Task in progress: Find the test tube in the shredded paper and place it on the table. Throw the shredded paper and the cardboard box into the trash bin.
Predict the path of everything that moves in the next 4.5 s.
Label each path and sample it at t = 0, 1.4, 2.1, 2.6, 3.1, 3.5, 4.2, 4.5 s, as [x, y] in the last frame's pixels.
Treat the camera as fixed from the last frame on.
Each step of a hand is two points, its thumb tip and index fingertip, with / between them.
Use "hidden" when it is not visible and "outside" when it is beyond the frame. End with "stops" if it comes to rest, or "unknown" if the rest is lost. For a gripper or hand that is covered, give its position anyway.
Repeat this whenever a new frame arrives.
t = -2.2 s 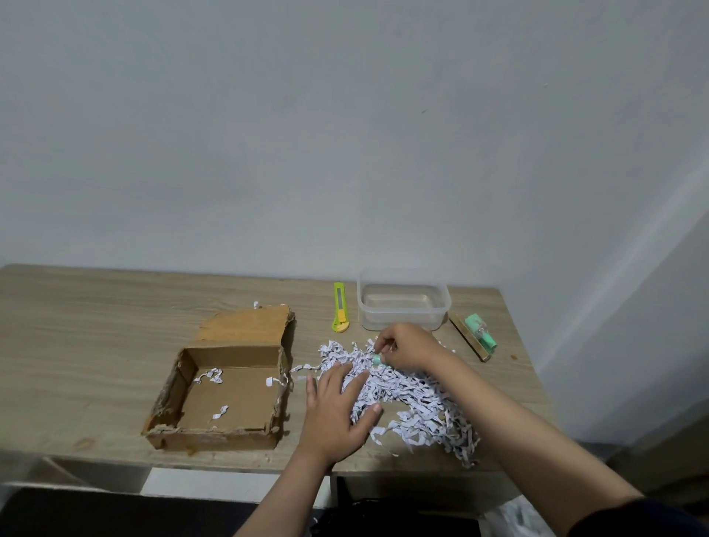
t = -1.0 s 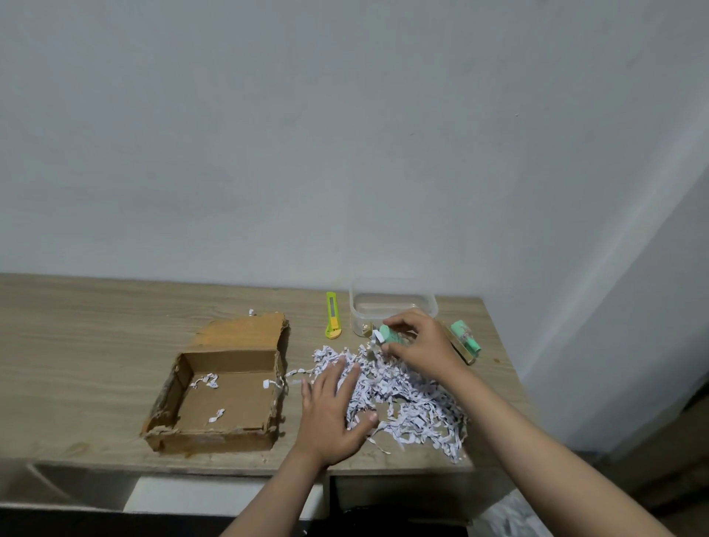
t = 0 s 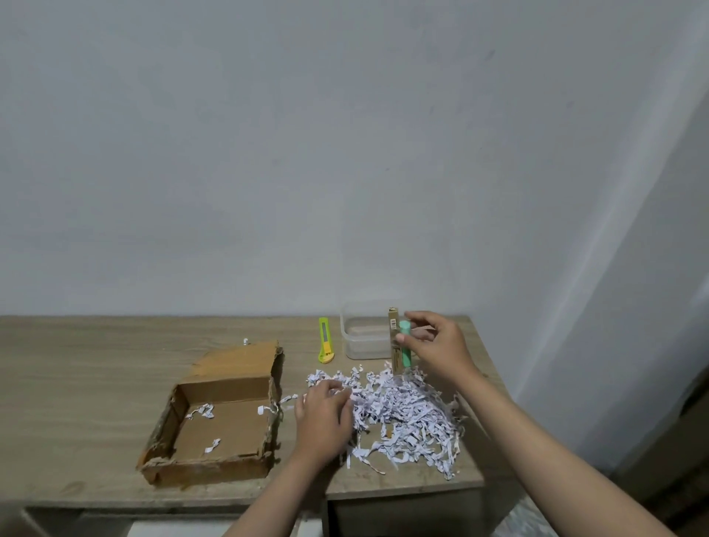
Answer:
green test tube in cardboard holder: [401, 341] [489, 401] stops
pile of white shredded paper: [394, 414] [383, 411] [377, 396] [389, 461] outside outside outside outside
left hand: [352, 397]/[354, 387] [345, 398]/[313, 375] [373, 382]/[367, 367] [380, 478]/[376, 452] outside outside/[374, 533] outside [338, 454]/[338, 438]
right hand: [397, 338]/[405, 314] [430, 400]/[442, 380] [393, 377]/[389, 362] [408, 469]/[404, 446] outside outside [409, 525]/[401, 520] [397, 437]/[398, 428]

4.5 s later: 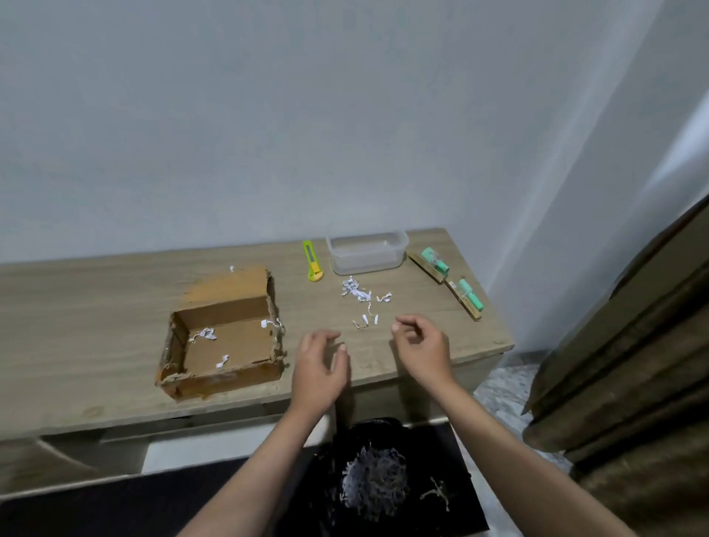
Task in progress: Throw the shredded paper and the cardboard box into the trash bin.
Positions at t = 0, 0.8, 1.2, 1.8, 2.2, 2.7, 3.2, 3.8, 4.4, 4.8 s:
small cardboard box: [223, 342] [223, 342] [223, 342] [223, 342] [223, 342] [223, 342] [223, 342] [235, 340] [246, 334] [257, 343]
small bunch of white paper scraps: [360, 293] [353, 301] [384, 335] [392, 427] hidden hidden hidden hidden hidden hidden
left hand: [345, 347]/[342, 336] [336, 337]/[325, 317] [336, 336]/[324, 318] [335, 339]/[324, 322] [335, 340]/[324, 322] [335, 339]/[324, 322] [340, 340]/[332, 335] [199, 347]/[155, 335] [212, 360]/[180, 316] [181, 340]/[180, 321]
right hand: [394, 328]/[394, 321] [343, 298]/[341, 296] [372, 334]/[366, 330] [387, 417]/[387, 413] [385, 351]/[387, 336] [382, 353]/[379, 357] [393, 403]/[387, 408] [278, 312]/[292, 304] [269, 272]/[258, 277] [274, 301]/[265, 296]

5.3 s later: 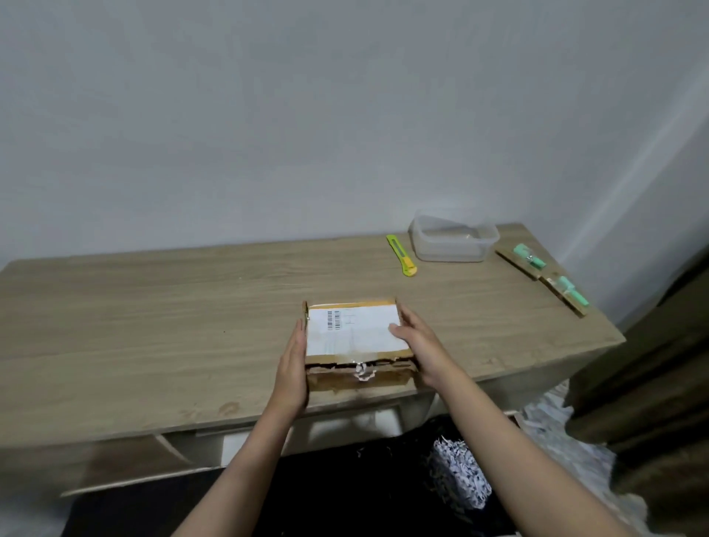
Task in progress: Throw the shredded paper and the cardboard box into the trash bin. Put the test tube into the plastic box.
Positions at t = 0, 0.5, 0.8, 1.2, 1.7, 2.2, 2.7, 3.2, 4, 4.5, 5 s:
green test tube in cardboard holder: [568, 293] [568, 293] [568, 293] [568, 293] [568, 293] [568, 293] [565, 290] [544, 245] [550, 263] [540, 260] [527, 196]
green test tube in cardboard holder: [524, 259] [524, 259] [524, 259] [524, 259] [524, 259] [524, 259] [524, 259] [524, 259] [533, 271] [527, 271] [511, 207]
small cardboard box: [357, 342] [447, 354] [534, 407] [490, 453] [462, 455] [462, 455] [462, 455] [462, 455] [462, 455] [462, 455] hidden
left hand: [314, 330]/[311, 321] [449, 377]/[424, 336] [573, 451]/[542, 398] [522, 501]/[500, 463] [516, 442]/[496, 410] [488, 334]/[453, 311] [482, 319]/[448, 300] stops
right hand: [390, 329]/[390, 306] [503, 351]/[508, 308] [611, 419]/[608, 372] [569, 468]/[570, 437] [569, 402]/[569, 391] [581, 320]/[584, 307] [563, 296]/[558, 279] [543, 246]/[539, 235] [533, 275]/[545, 259] [529, 280]/[535, 254] [509, 214]/[521, 185]

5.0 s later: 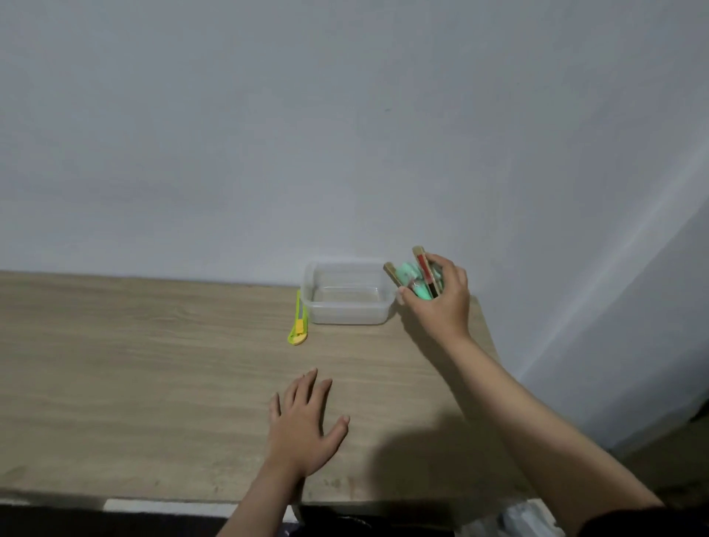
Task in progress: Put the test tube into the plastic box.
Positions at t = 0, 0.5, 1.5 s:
green test tube in cardboard holder: [428, 272] [355, 265] [361, 287]
green test tube in cardboard holder: [410, 282] [342, 282] [353, 300]
right hand: [404, 290]/[424, 258] [342, 290]/[346, 260] [360, 299]/[357, 281]

